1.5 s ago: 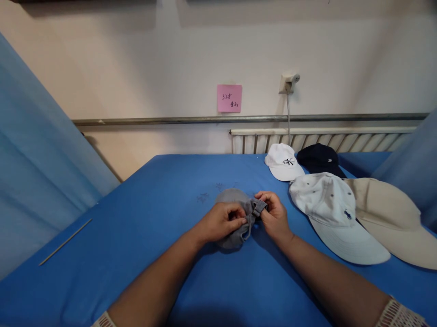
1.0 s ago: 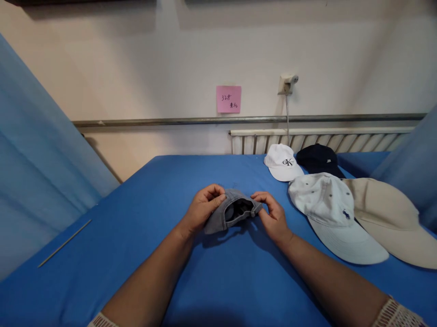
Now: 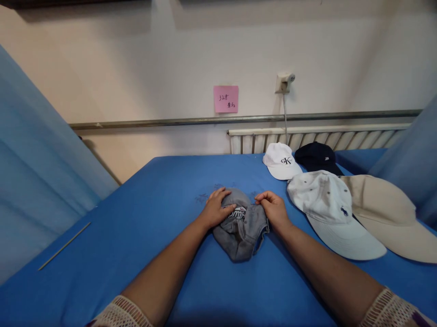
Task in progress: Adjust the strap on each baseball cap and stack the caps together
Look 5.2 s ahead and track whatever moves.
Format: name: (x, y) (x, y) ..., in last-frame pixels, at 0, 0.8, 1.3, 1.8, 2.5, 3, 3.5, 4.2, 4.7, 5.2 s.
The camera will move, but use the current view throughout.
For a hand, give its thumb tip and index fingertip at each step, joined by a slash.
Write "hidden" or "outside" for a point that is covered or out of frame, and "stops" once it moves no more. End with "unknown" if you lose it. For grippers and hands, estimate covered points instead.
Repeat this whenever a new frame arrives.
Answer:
gray baseball cap with Always lettering: (240, 224) (245, 232) (238, 227) (239, 200) (235, 217) (231, 227) (235, 221) (235, 220) (238, 221) (240, 223)
left hand: (235, 206)/(231, 192) (227, 206)/(232, 197) (230, 201)/(227, 197) (232, 173)/(224, 170) (240, 175)/(229, 180) (241, 185)/(232, 191) (239, 186)/(229, 190) (239, 181)/(230, 187) (237, 180)/(231, 184) (228, 187)/(226, 188)
right hand: (260, 199)/(258, 200) (265, 195)/(264, 195) (266, 193)/(265, 193) unknown

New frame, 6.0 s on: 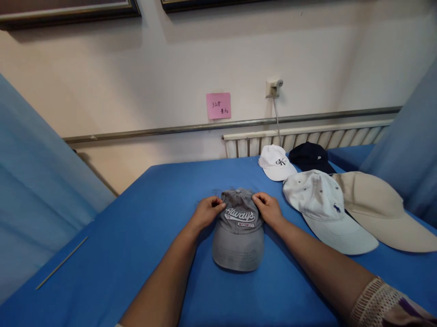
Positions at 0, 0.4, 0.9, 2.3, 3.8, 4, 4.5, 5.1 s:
gray baseball cap with Always lettering: (238, 229) (239, 228) (242, 228) (242, 229) (239, 230) (238, 228) (241, 226) (259, 190)
left hand: (227, 205)/(223, 209) (226, 201)/(223, 201) (233, 202)/(234, 202) (234, 195)/(237, 197) (227, 203)/(227, 209) (225, 201)/(225, 208) (230, 201)/(229, 208) (244, 170)/(246, 175)
right hand: (253, 197)/(252, 201) (253, 197)/(251, 202) (252, 198)/(251, 202) (252, 197)/(250, 201) (253, 197)/(251, 201) (253, 196)/(251, 201) (261, 192)/(258, 193) (278, 202)/(272, 200)

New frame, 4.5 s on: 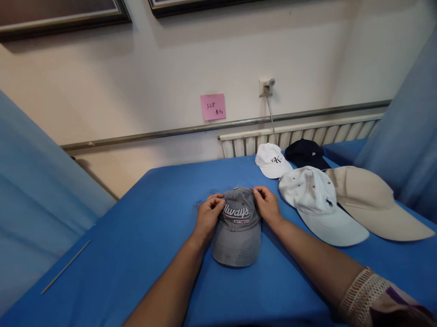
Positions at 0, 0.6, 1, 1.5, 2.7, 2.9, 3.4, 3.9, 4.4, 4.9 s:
gray baseball cap with Always lettering: (237, 225) (254, 189) (259, 181) (262, 185) (258, 190) stops
left hand: (225, 202)/(224, 208) (239, 171)/(240, 175) unknown
right hand: (255, 191)/(253, 192) (272, 200)/(266, 198) (267, 196)/(261, 195) (265, 198)/(258, 196) (256, 212)/(249, 213) (254, 208)/(249, 203) (275, 160)/(306, 128) (277, 165)/(331, 126) (278, 160)/(322, 121) (268, 166)/(281, 137)

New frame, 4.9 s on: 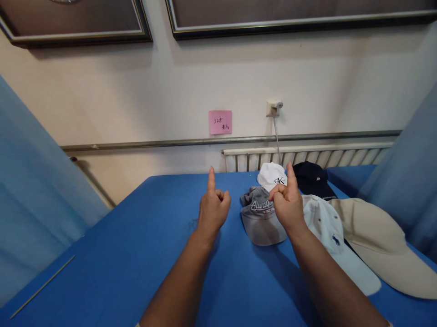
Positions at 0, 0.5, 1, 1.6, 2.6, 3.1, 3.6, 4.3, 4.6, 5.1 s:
gray baseball cap with Always lettering: (262, 215) (262, 215) (262, 215) (262, 215) (243, 212) (257, 221) stops
left hand: (226, 194)/(209, 169) (230, 196)/(215, 170) (230, 196)/(217, 171) (232, 203)/(228, 182) (220, 213)/(221, 211) (227, 231)/(226, 224) (227, 224)/(227, 219) (228, 229)/(232, 225) (228, 230)/(233, 227) (228, 230)/(231, 231)
right hand: (276, 194)/(291, 165) (275, 194)/(287, 165) (273, 195)/(284, 165) (272, 193)/(277, 170) (262, 216)/(256, 201) (229, 229)/(229, 224) (232, 233)/(231, 224) (231, 231)/(232, 228) (233, 232)/(232, 228) (235, 233)/(232, 228)

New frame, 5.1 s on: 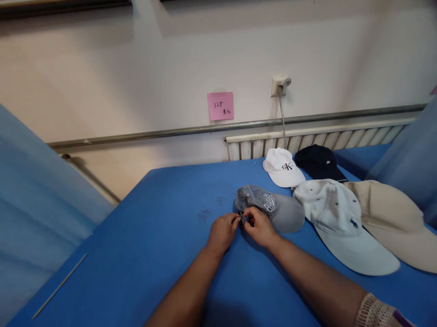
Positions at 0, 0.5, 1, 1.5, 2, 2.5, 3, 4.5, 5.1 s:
left hand: (239, 219)/(241, 220) (239, 219)/(244, 214) (239, 220)/(242, 219) (239, 220)/(243, 217) (241, 220)/(242, 220) (239, 219)/(239, 222) (239, 220)/(242, 221) (237, 219)/(239, 213) (228, 208)/(232, 215)

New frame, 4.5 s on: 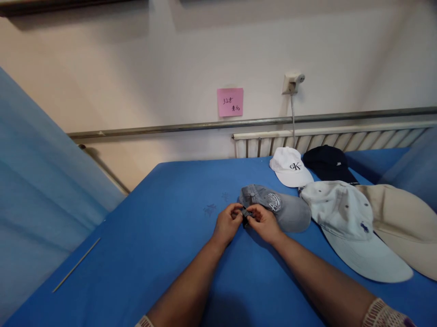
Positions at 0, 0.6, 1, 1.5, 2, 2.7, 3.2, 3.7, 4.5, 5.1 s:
gray baseball cap with Always lettering: (274, 206) (274, 206) (274, 207) (274, 207) (273, 206) (267, 207) (251, 205) (242, 197) (192, 181) (188, 195)
left hand: (242, 214)/(244, 209) (234, 203)/(237, 211) (246, 211)/(243, 211) (249, 214)/(242, 212) (243, 211)/(240, 207) (233, 204)/(239, 209) (224, 203)/(230, 199) (207, 199)/(214, 192) (183, 198)/(181, 191) (164, 215)/(166, 209)
right hand: (248, 218)/(246, 212) (249, 218)/(247, 211) (250, 222)/(246, 214) (248, 221)/(247, 215) (248, 220)/(246, 216) (245, 230)/(242, 211) (280, 198)/(282, 192) (273, 201)/(269, 199) (251, 222)/(249, 221) (253, 229)/(253, 228)

